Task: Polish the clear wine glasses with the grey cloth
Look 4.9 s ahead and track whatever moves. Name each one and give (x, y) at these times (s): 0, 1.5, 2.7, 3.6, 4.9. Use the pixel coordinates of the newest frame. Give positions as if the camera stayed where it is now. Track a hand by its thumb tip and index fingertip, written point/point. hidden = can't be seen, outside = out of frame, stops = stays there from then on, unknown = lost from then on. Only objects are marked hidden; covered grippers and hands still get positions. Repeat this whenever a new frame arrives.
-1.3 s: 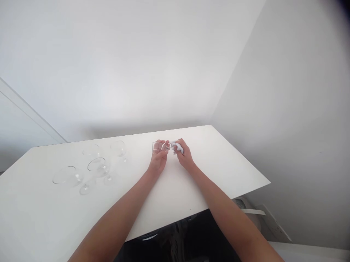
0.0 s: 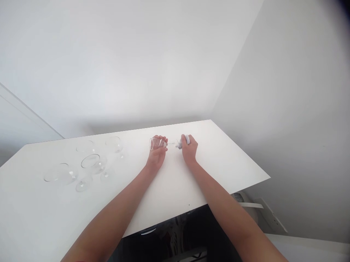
grey cloth: (184, 142) (182, 143) (181, 143) (124, 156) (170, 144)
clear wine glass: (161, 143) (186, 132) (181, 131) stops
clear wine glass: (116, 146) (116, 146) (116, 146) (116, 146) (155, 140)
left hand: (168, 150)/(159, 139) (160, 148)/(156, 150) (160, 152)/(155, 154) (152, 144)/(152, 151) (146, 136)/(152, 138)
right hand: (181, 136)/(183, 145) (181, 141)/(183, 146) (180, 143)/(183, 141) (126, 158)/(123, 149) (176, 135)/(166, 140)

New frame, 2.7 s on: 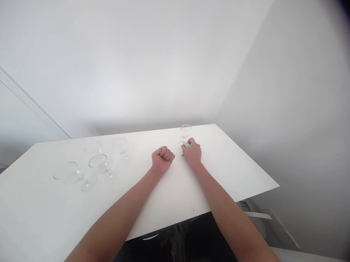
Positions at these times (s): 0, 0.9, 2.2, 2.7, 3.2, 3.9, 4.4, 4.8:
grey cloth: (185, 146) (129, 157) (175, 146) (165, 148) (167, 155) (165, 149) (167, 146) (169, 145)
clear wine glass: (122, 147) (122, 147) (159, 142) (154, 141) (152, 140) (155, 139) (163, 138) (164, 136)
left hand: (165, 155)/(159, 156) (157, 146)/(157, 153) (151, 138)/(157, 140) (144, 137)/(151, 139) (143, 135)/(149, 137) (156, 136)/(158, 138) (159, 138)/(162, 133) (161, 138)/(163, 133)
right hand: (184, 146)/(187, 144) (131, 159)/(129, 150) (181, 137)/(171, 142) (171, 142)/(170, 146) (168, 142)/(170, 150) (165, 153)/(167, 138) (169, 151)/(169, 132) (170, 151)/(170, 132)

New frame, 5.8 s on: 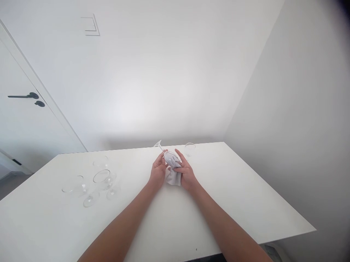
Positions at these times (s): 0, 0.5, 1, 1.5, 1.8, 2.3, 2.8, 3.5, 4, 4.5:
grey cloth: (173, 167) (179, 166) (183, 159) (180, 158) (175, 159) (178, 164) (172, 162) (178, 165) (180, 165) (173, 166)
clear wine glass: (168, 156) (169, 166) (177, 166) (176, 168) (173, 161) (177, 163) (171, 158) (177, 166) (178, 167) (172, 165)
left hand: (166, 157)/(167, 151) (163, 157)/(165, 162) (174, 167)/(181, 170) (178, 169)/(182, 169) (174, 163)/(176, 176) (182, 177)/(174, 182) (171, 159)/(171, 172) (180, 176)/(176, 179) (180, 174)/(178, 176) (174, 164)/(171, 169)
right hand: (173, 170)/(175, 150) (176, 163)/(179, 152) (186, 156)/(186, 152) (181, 159)/(178, 152) (182, 155)/(174, 151) (179, 158)/(179, 152) (175, 158)/(174, 161) (184, 154)/(179, 157) (184, 155)/(179, 157) (174, 158)/(175, 157)

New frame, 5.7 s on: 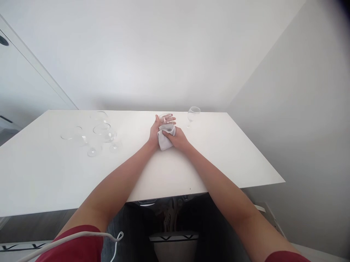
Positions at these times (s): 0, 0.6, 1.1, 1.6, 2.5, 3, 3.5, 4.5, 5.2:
grey cloth: (166, 138) (168, 134) (180, 128) (174, 137) (176, 136) (167, 137) (165, 139) (165, 136) (169, 137)
clear wine glass: (166, 122) (161, 123) (153, 121) (161, 122) (163, 123) (157, 120) (161, 119) (171, 117) (177, 116)
left hand: (159, 113)/(171, 116) (156, 112)/(160, 116) (141, 111)/(149, 114) (165, 120)/(161, 114) (165, 127)/(159, 118) (163, 115)/(156, 115) (164, 116)/(158, 111) (167, 116)/(164, 111) (163, 114)/(165, 116)
right hand: (162, 130)/(163, 131) (172, 127)/(170, 130) (188, 128)/(185, 123) (178, 123)/(174, 127) (181, 124)/(178, 129) (167, 137)/(165, 133) (165, 140)/(167, 130) (164, 139)/(167, 132) (169, 137)/(172, 131)

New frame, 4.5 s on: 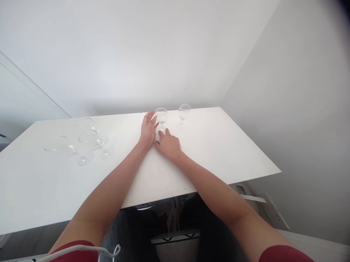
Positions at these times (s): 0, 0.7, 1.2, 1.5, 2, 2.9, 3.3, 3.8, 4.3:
grey cloth: (159, 138) (162, 138) (156, 142) (165, 141) (164, 144) (161, 143) (157, 145) (151, 137) (150, 147)
clear wine glass: (161, 118) (168, 116) stops
clear wine glass: (92, 141) (92, 141) (92, 141) (92, 141) (92, 141) (135, 124) stops
left hand: (157, 117)/(154, 112) (154, 116)/(156, 117) (150, 115)/(152, 123) (152, 116)/(147, 130) (109, 146)/(115, 157) (132, 116)/(135, 120) (137, 120)/(136, 122) (131, 118)/(133, 123) (133, 117)/(134, 122)
right hand: (158, 141)/(160, 133) (162, 138)/(165, 131) (153, 143)/(158, 146) (153, 139)/(159, 144) (153, 143)/(160, 147) (156, 130)/(152, 141) (154, 128)/(153, 135) (154, 133)/(155, 132) (150, 132)/(155, 141)

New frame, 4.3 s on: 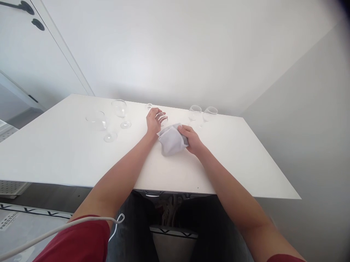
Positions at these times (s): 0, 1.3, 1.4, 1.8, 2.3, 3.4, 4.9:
grey cloth: (172, 139) (182, 125) (184, 129) (174, 123) (169, 127) (172, 123) (195, 122)
clear wine glass: (159, 116) (157, 114) (160, 114) (166, 113) (170, 116) (169, 114) (187, 123)
left hand: (160, 107)/(159, 113) (156, 106)/(155, 111) (157, 105)/(157, 110) (161, 105)/(162, 108) (174, 110)/(172, 111) (172, 110)/(171, 108) (182, 123)/(175, 132)
right hand: (178, 125)/(177, 135) (192, 117)/(193, 129) (195, 116)/(193, 128) (176, 122)/(176, 114) (173, 132)/(182, 110) (173, 128)/(175, 109) (198, 121)/(198, 117)

